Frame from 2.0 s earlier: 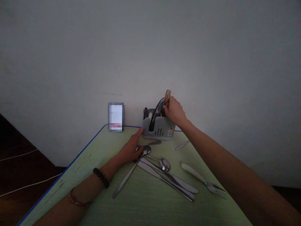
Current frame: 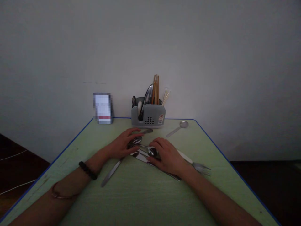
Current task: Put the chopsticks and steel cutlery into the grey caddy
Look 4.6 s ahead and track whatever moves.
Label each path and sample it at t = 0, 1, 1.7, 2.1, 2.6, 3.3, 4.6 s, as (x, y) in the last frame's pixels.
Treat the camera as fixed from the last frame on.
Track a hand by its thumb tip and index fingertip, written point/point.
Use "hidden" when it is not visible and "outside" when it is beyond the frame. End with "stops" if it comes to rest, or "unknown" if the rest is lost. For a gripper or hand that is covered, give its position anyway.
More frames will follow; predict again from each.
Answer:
steel table knife: hidden (154, 149) (154, 146) (155, 147) (159, 148) (159, 143) (165, 137)
long-handled steel spoon: (122, 159) (118, 156) (116, 155) (117, 155) (123, 146) (117, 140) (115, 132)
small steel spoon: (146, 149) (144, 143) (140, 146) (140, 146) (143, 144) (131, 127) (131, 129)
round-bowled steel spoon: (178, 129) (178, 129) (178, 129) (170, 133) (173, 137) stops
white-handled fork: (191, 162) hidden hidden (184, 158) (191, 161) stops
left hand: (138, 148)/(144, 135) (136, 139)/(140, 137) (128, 136)/(133, 133) (137, 150)/(140, 138) (137, 147)/(137, 144) (131, 135)/(128, 134) (132, 132)/(133, 131)
right hand: (150, 158)/(150, 147) (157, 153)/(154, 146) (164, 143)/(164, 136) (154, 155)/(152, 142) (160, 149)/(160, 148) (161, 145)/(160, 147) (165, 139)/(165, 140)

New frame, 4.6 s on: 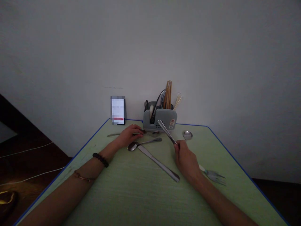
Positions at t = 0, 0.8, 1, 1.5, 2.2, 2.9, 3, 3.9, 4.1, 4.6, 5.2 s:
steel table knife: (158, 162) (158, 162) (158, 162) (160, 164) (169, 182) (170, 150) (168, 149) (161, 127) (163, 115) (160, 115) (167, 117)
steel table knife: (175, 143) (172, 145) (169, 148) (174, 144) (187, 143) (186, 155) (186, 155) (181, 146) stops
small steel spoon: (143, 132) (148, 139) stops
steel soup spoon: (144, 143) (146, 155) (151, 150) stops
left hand: (143, 135)/(144, 134) (143, 151)/(150, 138) (141, 147)/(145, 140) (152, 156)/(155, 159) (158, 175)/(160, 175) (162, 151)/(164, 152) (161, 150)/(163, 151) (159, 128)/(159, 127) (157, 113)/(155, 110) (152, 112)/(149, 113) (164, 117)/(157, 123)
right hand: (176, 145)/(175, 146) (173, 147)/(173, 149) (170, 148)/(169, 148) (175, 145)/(174, 145) (185, 143)/(184, 143) (180, 150)/(178, 151) (180, 148)/(177, 147) (165, 130)/(165, 136) (168, 122)/(171, 130) (171, 120)/(172, 129) (169, 118)/(173, 127)

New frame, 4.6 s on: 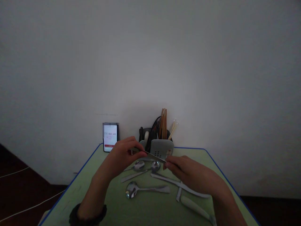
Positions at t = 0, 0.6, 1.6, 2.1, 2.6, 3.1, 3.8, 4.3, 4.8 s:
steel table knife: (155, 157) (162, 162) (156, 145) (191, 119) (160, 128) (157, 128) stops
steel table knife: (181, 185) (181, 185) (181, 185) (181, 185) (181, 185) (181, 185) (181, 185) (181, 185) (173, 183)
long-handled steel spoon: (129, 168) (129, 168) (129, 168) (129, 168) (129, 168) (129, 168) (129, 168) (129, 168) (126, 177)
left hand: (146, 152)/(143, 152) (159, 162)/(152, 167) (142, 142)/(141, 140) (143, 141)/(144, 136) (143, 145)/(144, 139) (144, 147)/(144, 138) (138, 151)/(139, 139) (142, 172)/(140, 162) (135, 180)/(138, 173)
right hand: (167, 163)/(168, 172) (165, 164)/(170, 174) (169, 153)/(163, 152) (181, 121)/(177, 119) (157, 132)/(156, 132) (161, 133)/(157, 129) (168, 140)/(165, 136) (170, 182)/(165, 173) (172, 189)/(165, 178)

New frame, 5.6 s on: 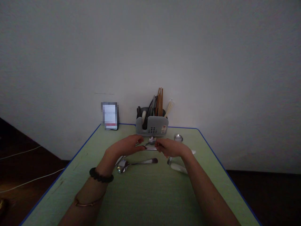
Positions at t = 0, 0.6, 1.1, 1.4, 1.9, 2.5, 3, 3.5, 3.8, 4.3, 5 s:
steel table knife: (167, 150) (159, 148) (161, 138) (157, 136) (159, 134) (157, 139) (154, 137) (144, 128) (140, 124) (154, 147) (155, 136)
left hand: (144, 148)/(143, 144) (139, 146)/(129, 150) (142, 150)/(135, 155) (143, 148)/(137, 155) (153, 144)/(155, 147) (157, 143)/(155, 146) (155, 140)/(153, 142) (146, 130)/(142, 130) (139, 119)/(136, 114) (138, 149)/(135, 149) (143, 135)/(143, 136)
right hand: (159, 148)/(156, 150) (170, 150)/(173, 153) (172, 131)/(173, 133) (168, 121)/(168, 127) (164, 120)/(161, 126) (154, 127)/(156, 131) (157, 126)/(159, 128) (149, 148)/(149, 144) (151, 141)/(154, 149) (165, 148)/(170, 152) (158, 141)/(158, 138)

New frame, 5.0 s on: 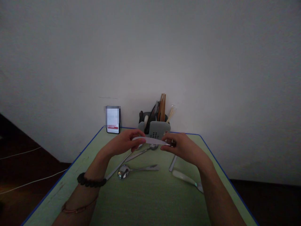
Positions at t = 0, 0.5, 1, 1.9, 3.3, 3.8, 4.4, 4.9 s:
steel table knife: (159, 142) (164, 127) (171, 114) (155, 113) (145, 120) (145, 120) (157, 111) (156, 114)
left hand: (146, 140)/(145, 141) (141, 125)/(137, 121) (141, 134)/(143, 120) (142, 135)/(145, 120) (142, 136)/(145, 120) (141, 126)/(136, 114) (156, 115)/(155, 116) (153, 117)/(151, 115)
right hand: (161, 147)/(161, 144) (166, 130)/(167, 131) (167, 116)/(168, 121) (155, 116)/(154, 118) (156, 117)/(154, 117) (157, 118)/(154, 118) (157, 119)/(156, 117) (157, 120)/(157, 118)

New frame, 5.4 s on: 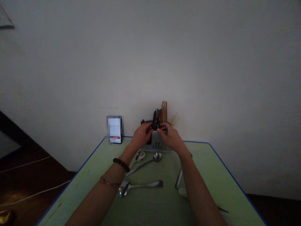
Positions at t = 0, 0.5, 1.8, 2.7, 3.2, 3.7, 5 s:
left hand: (151, 129)/(153, 123) (146, 137)/(146, 128) (155, 115)/(152, 114) (156, 123)/(157, 116) (161, 115)/(161, 108) (153, 120)/(155, 116) (150, 121)/(154, 117)
right hand: (158, 129)/(158, 125) (157, 130)/(157, 126) (159, 131)/(160, 123) (159, 130)/(159, 123) (162, 126)/(159, 122) (161, 120)/(160, 121) (159, 120)/(158, 114)

